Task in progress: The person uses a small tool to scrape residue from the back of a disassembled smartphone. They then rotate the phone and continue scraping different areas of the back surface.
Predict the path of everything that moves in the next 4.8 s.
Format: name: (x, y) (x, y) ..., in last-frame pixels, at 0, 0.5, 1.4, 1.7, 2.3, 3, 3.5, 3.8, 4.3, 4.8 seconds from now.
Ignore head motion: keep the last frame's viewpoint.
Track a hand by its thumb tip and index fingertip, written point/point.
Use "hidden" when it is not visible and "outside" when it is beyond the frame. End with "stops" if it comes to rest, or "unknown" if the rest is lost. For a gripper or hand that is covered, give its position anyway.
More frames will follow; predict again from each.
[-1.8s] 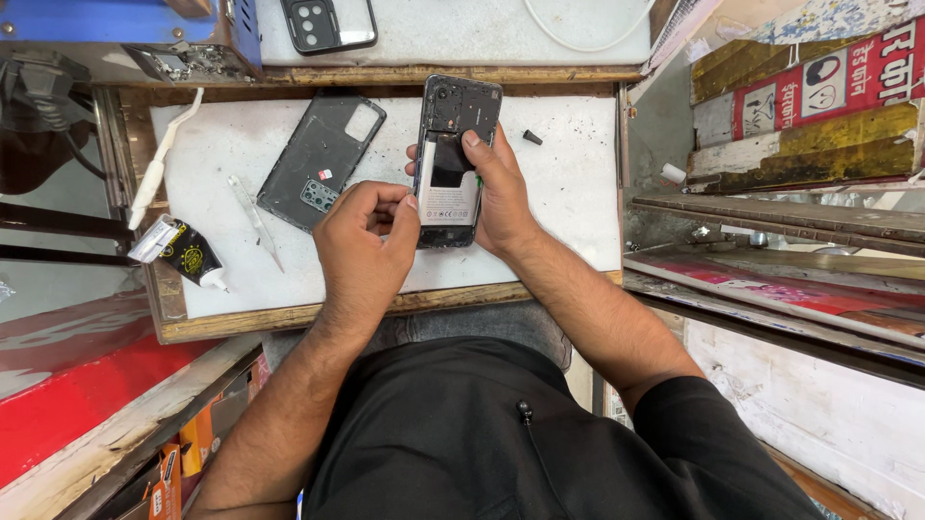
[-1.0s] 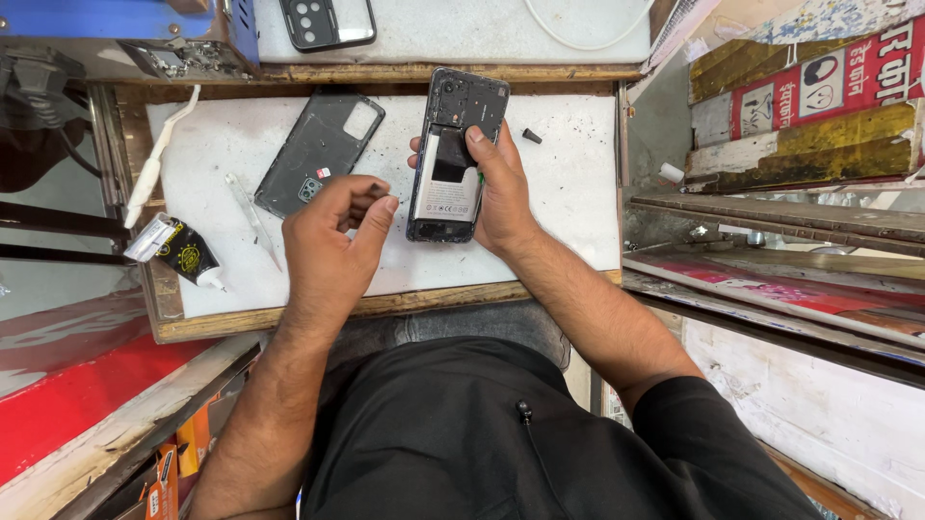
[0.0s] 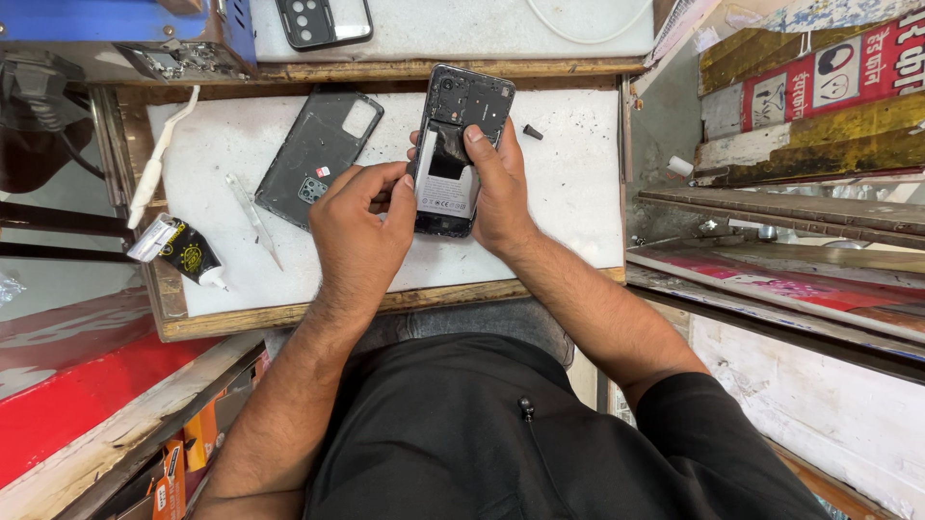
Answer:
black smartphone with exposed battery: (460, 152) (455, 153) (455, 157) (447, 160) (436, 162) (438, 160) (438, 162) (437, 161) (451, 148) (452, 151)
left hand: (405, 181)/(405, 167) (407, 178)/(406, 167) (400, 197)/(403, 176) (399, 200)/(396, 185) (389, 172)/(392, 168) (389, 180)/(390, 173) (390, 183)/(391, 185) (392, 162)/(390, 167) (405, 159)/(414, 153) (409, 158)/(424, 155)
right hand: (472, 131)/(457, 115) (467, 131)/(453, 118) (471, 126)/(448, 115) (459, 129)/(441, 119) (442, 142)/(436, 119) (442, 140)/(435, 119) (440, 141)/(432, 121) (440, 140)/(432, 121) (462, 125)/(452, 109) (466, 133)/(455, 117)

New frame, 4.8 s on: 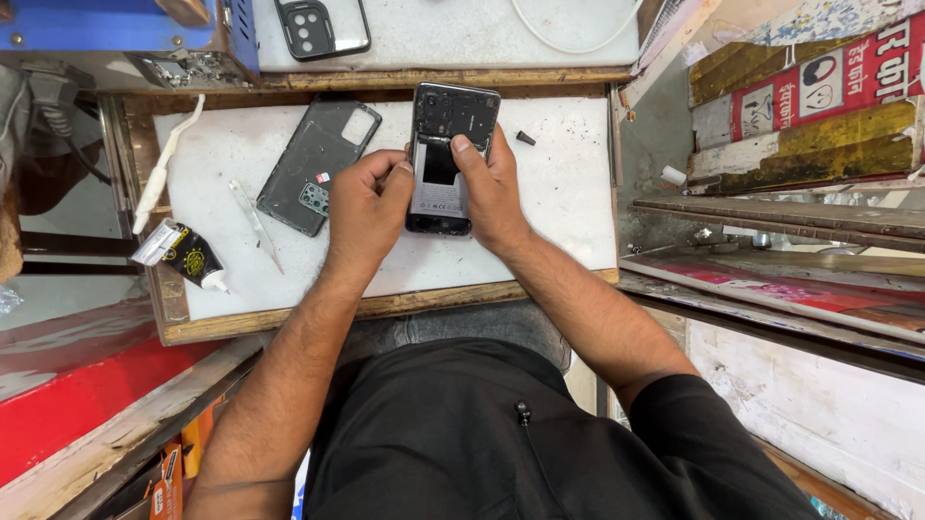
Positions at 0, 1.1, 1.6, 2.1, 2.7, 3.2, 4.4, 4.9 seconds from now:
black smartphone with exposed battery: (448, 159) (457, 158) (456, 158) (459, 157) (461, 154) (462, 155) (467, 148) (457, 156)
left hand: (406, 166)/(421, 164) (415, 179)/(428, 161) (415, 182)/(427, 162) (416, 178)/(429, 158) (417, 181)/(428, 153) (418, 172)/(425, 162) (419, 202)/(426, 159) (424, 153)/(415, 183)
right hand: (461, 141)/(451, 127) (466, 135)/(454, 126) (466, 135)/(451, 127) (469, 135)/(457, 126) (472, 131)/(458, 121) (472, 130)/(457, 120) (481, 120)/(459, 110) (469, 129)/(452, 121)

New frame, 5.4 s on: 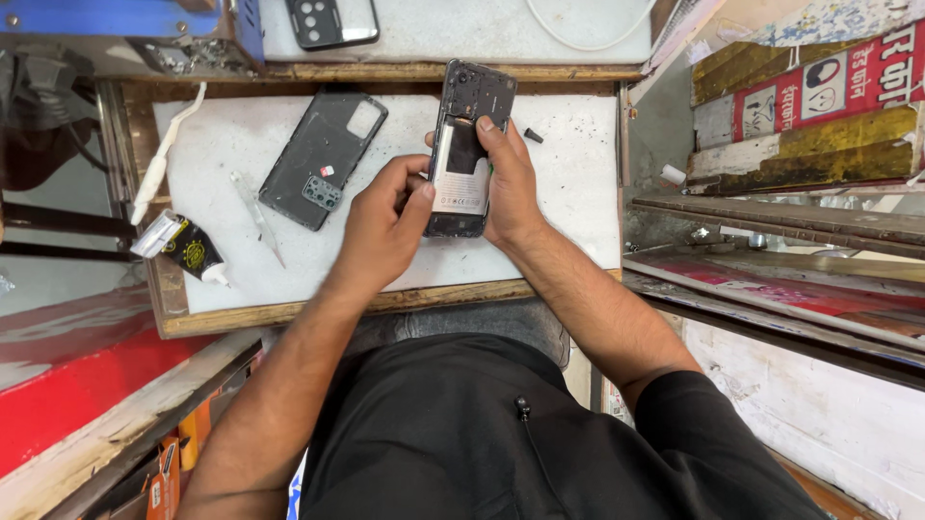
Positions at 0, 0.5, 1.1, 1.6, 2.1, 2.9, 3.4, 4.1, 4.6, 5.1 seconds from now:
black smartphone with exposed battery: (468, 149) (455, 166) (447, 168) (455, 161) (459, 164) (445, 172) (444, 170) (438, 170) (446, 166) (448, 167)
left hand: (427, 186)/(433, 173) (397, 158)/(406, 137) (412, 137)/(412, 149) (419, 166)/(425, 141) (417, 166)/(425, 150) (405, 166)/(401, 159) (405, 172)/(400, 152) (400, 162)/(396, 157) (405, 163)/(407, 154) (407, 157)/(413, 153)
right hand: (482, 126)/(459, 121) (470, 138)/(451, 130) (459, 146)/(447, 132) (467, 137)/(452, 130) (470, 134)/(451, 130) (454, 153)/(442, 142) (452, 150)/(440, 139) (446, 150)/(435, 135) (454, 143)/(441, 135) (460, 144)/(446, 139)

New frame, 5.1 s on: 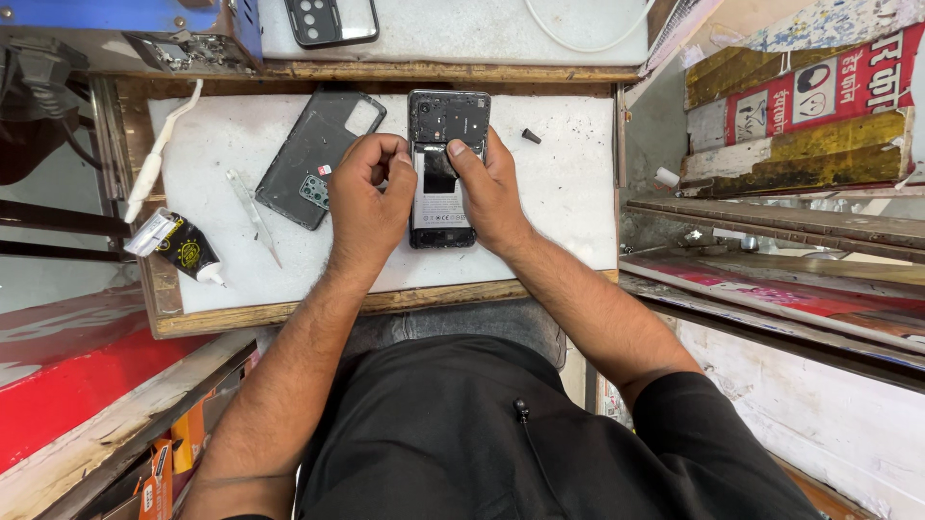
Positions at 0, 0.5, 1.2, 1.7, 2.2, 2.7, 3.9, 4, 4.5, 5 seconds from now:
left hand: (404, 157)/(411, 153) (406, 156)/(413, 154) (417, 163)/(424, 144) (411, 123)/(416, 158) (418, 152)/(427, 142) (411, 149)/(419, 153) (405, 143)/(402, 127) (406, 144)/(401, 134) (396, 150)/(387, 149) (359, 168)/(358, 182)
right hand: (457, 145)/(444, 139) (455, 145)/(442, 137) (462, 139)/(449, 133) (457, 141)/(442, 134) (465, 136)/(450, 130) (457, 141)/(444, 137) (455, 144)/(444, 136) (454, 151)/(446, 141) (443, 163)/(438, 149) (453, 144)/(437, 136)

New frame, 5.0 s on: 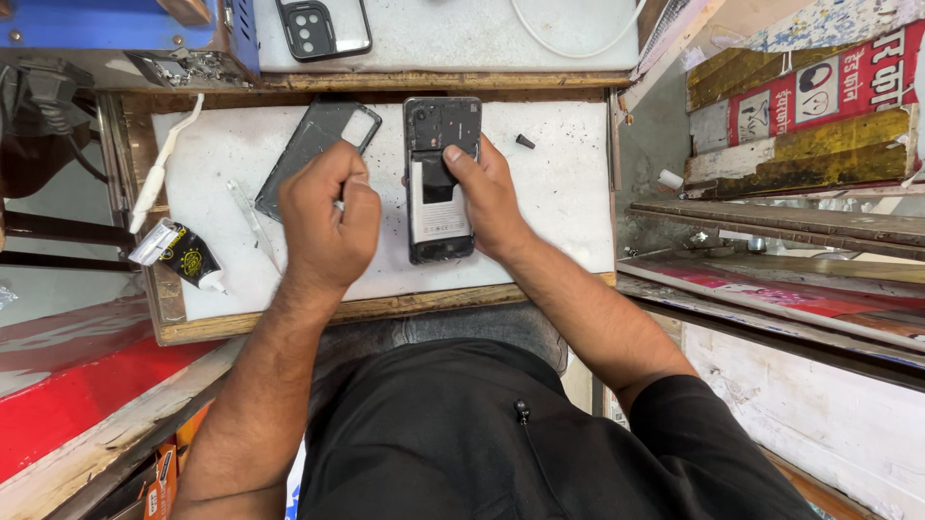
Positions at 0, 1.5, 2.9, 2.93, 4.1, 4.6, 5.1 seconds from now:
black smartphone with exposed battery: (441, 179) (435, 183) (430, 186) stops
left hand: (357, 176)/(356, 189) (401, 155)/(408, 128) (393, 156)/(407, 137) (392, 151)/(406, 139) (386, 131)/(398, 145) (382, 117)/(394, 143) (385, 149)/(398, 144)
right hand: (450, 151)/(435, 143) (442, 160)/(430, 150) (434, 162)/(422, 154) stops

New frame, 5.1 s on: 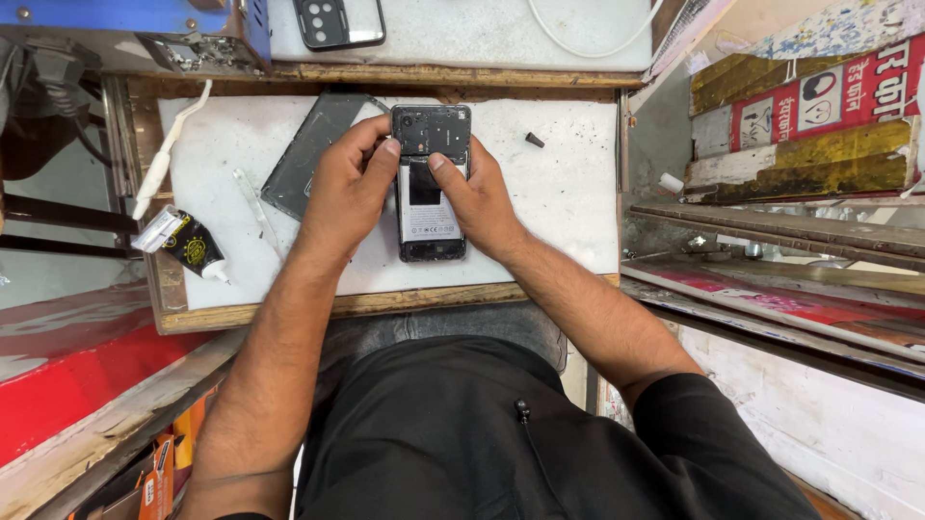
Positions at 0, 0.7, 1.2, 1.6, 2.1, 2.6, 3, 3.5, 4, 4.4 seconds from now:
black smartphone with exposed battery: (431, 182) (445, 171) (451, 173) (447, 174) (438, 179) (452, 161) (458, 159) (369, 110) (343, 125) (357, 135)
left hand: (392, 143)/(405, 138) (381, 146)/(384, 145) (347, 145)/(338, 121) (404, 152)/(400, 140) (399, 151)/(388, 155) (366, 171)/(378, 204) (418, 219)/(429, 221) (407, 159)/(402, 143) (403, 165)/(398, 147) (414, 171)/(409, 159)
right hand: (436, 160)/(426, 146) (452, 150)/(443, 137) (459, 156)/(452, 141) (447, 169)/(452, 154) (437, 177)/(444, 158) (466, 134)/(448, 131) (471, 131)/(453, 132) (459, 149)/(443, 106) (435, 195)/(441, 99) (440, 188)/(440, 106)

